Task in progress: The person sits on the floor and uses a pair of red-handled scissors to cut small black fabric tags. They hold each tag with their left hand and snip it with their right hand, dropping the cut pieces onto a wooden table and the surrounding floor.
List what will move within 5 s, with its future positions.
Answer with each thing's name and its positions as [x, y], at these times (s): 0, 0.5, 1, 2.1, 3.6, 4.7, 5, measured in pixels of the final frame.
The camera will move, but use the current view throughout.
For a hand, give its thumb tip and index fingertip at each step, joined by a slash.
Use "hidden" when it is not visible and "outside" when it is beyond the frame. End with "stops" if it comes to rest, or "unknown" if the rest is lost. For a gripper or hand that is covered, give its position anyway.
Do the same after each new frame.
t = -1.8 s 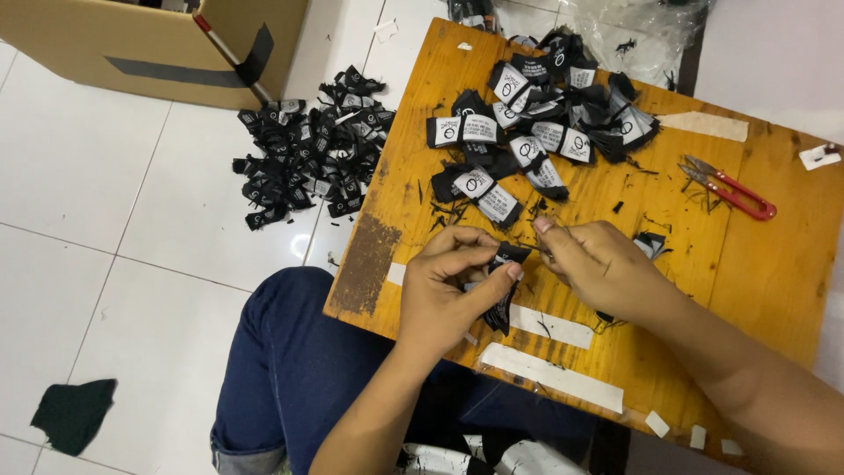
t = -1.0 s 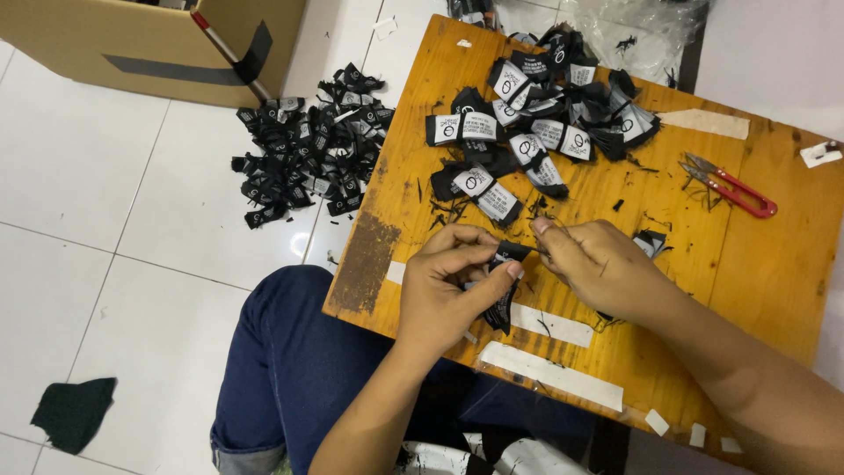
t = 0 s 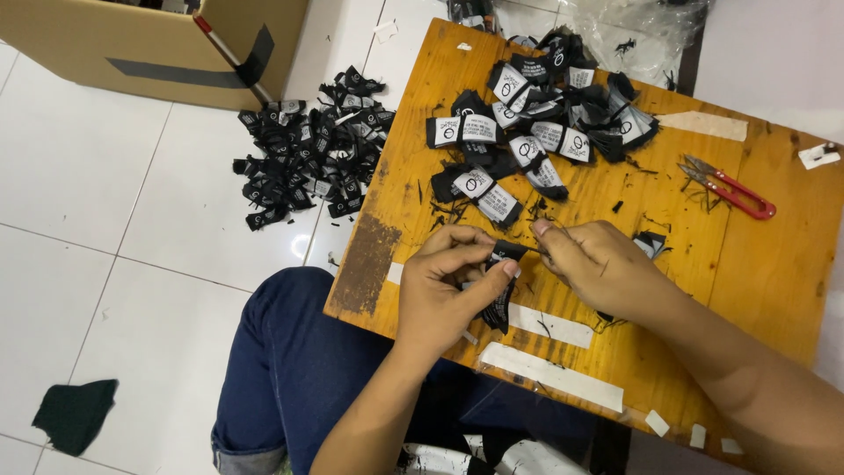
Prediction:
bundle of black and white fabric tags: [498, 284] [498, 283] [500, 285] [513, 270] [522, 273] [520, 277] [521, 280]
black thread snips: [539, 251] [539, 250] [540, 252] [600, 226] [594, 231] [601, 224] [567, 237]
left hand: [510, 267]/[501, 248] [510, 267]/[502, 247] [513, 269]/[504, 249] [527, 279]/[524, 253] [526, 283]/[528, 263] [530, 275]/[525, 255] [529, 276]/[526, 257]
right hand: [543, 225]/[581, 284] [545, 223]/[581, 285] [539, 224]/[579, 287] [553, 239]/[543, 226] [552, 238]/[547, 240] [624, 181]/[571, 249] [575, 198]/[616, 261]

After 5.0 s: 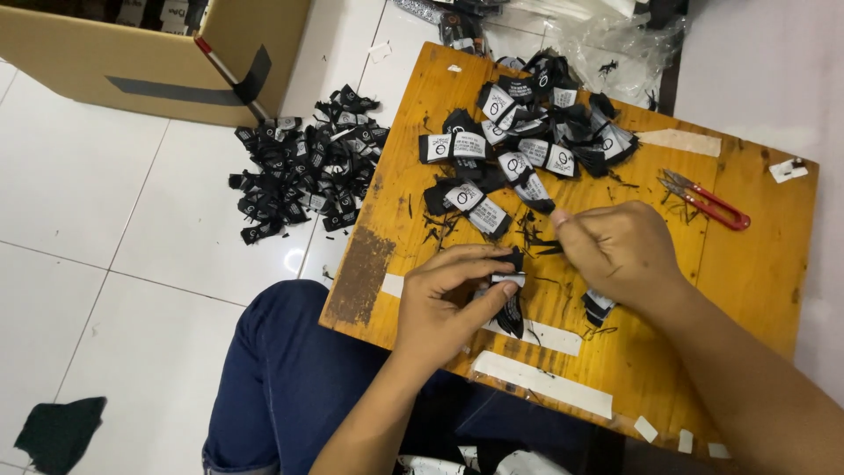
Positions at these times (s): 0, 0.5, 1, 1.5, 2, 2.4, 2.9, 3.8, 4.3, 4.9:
bundle of black and white fabric tags: [509, 288] [511, 289] [511, 289] [511, 289] [510, 288] [501, 295] [484, 295] [476, 308] stops
black thread snips: [553, 247] [545, 252] [544, 253] [549, 250] [575, 247] [569, 259] [550, 244] [518, 273] stops
left hand: [517, 284]/[514, 266] [518, 287]/[515, 269] [520, 291]/[517, 269] [521, 289]/[516, 267] [514, 290]/[518, 275] [518, 293]/[492, 275] [499, 283]/[498, 278] [506, 279]/[509, 272] stops
right hand: [559, 210]/[599, 269] [551, 213]/[597, 272] [550, 215]/[598, 274] [554, 218]/[597, 272] [519, 257]/[520, 256] [515, 271]/[511, 269] [565, 222]/[527, 264] [520, 249]/[549, 313] stops

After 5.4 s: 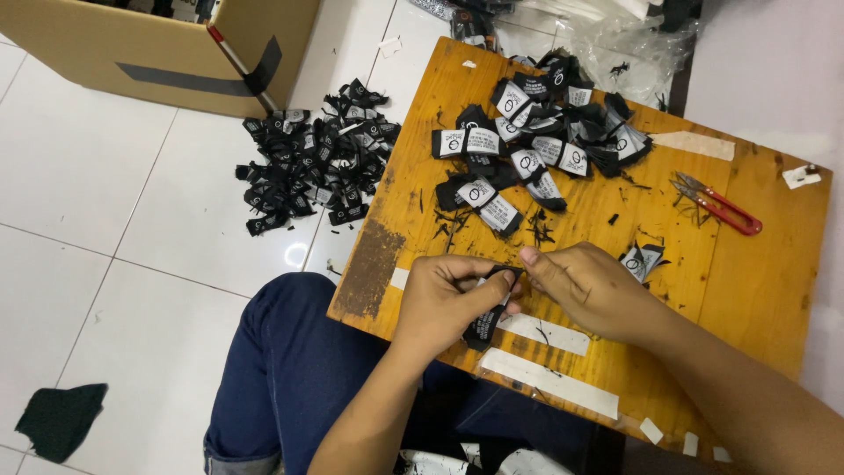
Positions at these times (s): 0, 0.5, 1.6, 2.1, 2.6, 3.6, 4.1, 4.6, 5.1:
bundle of black and white fabric tags: [488, 306] [489, 307] [490, 308] [490, 308] [491, 309] [506, 280] [508, 283] [513, 289] [512, 292]
black thread snips: [529, 272] [529, 273] [530, 272] [529, 273] [529, 275] [576, 265] [581, 256] [580, 266] [574, 268]
left hand: [518, 277]/[521, 272] [520, 279]/[523, 271] [521, 279]/[524, 274] [521, 279]/[524, 274] [521, 279]/[524, 274] [523, 297]/[506, 242] [520, 297]/[521, 269] [514, 278]/[526, 273] [508, 282]/[523, 272]
right hand: [529, 247]/[563, 312] [529, 248]/[567, 314] [529, 246]/[566, 312] [529, 250]/[566, 314] [528, 249]/[567, 313] [521, 264]/[517, 258] [521, 278]/[532, 259] [522, 260]/[519, 251] [531, 266]/[529, 258]

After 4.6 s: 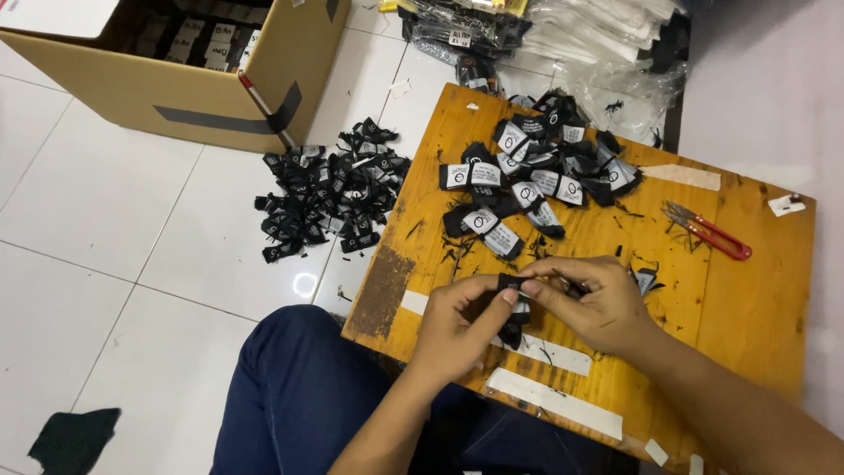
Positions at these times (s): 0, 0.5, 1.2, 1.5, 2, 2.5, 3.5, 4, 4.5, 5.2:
bundle of black and white fabric tags: [514, 309] [513, 311] [508, 308] [506, 306] [502, 326] [489, 308] stops
black thread snips: [575, 286] [570, 289] [572, 293] [569, 291] [563, 300] [541, 270] [523, 290] stops
left hand: [515, 298]/[526, 294] [510, 302]/[523, 293] [515, 298]/[512, 276] [515, 303]/[517, 284] [520, 308]/[519, 294] [507, 298]/[508, 292] [505, 294]/[507, 285] stops
right hand: [522, 281]/[519, 273] [531, 288]/[528, 280] [524, 279]/[518, 269] [518, 293]/[516, 269] [516, 309]/[509, 299] [538, 272]/[526, 297] [527, 266]/[556, 328] stops

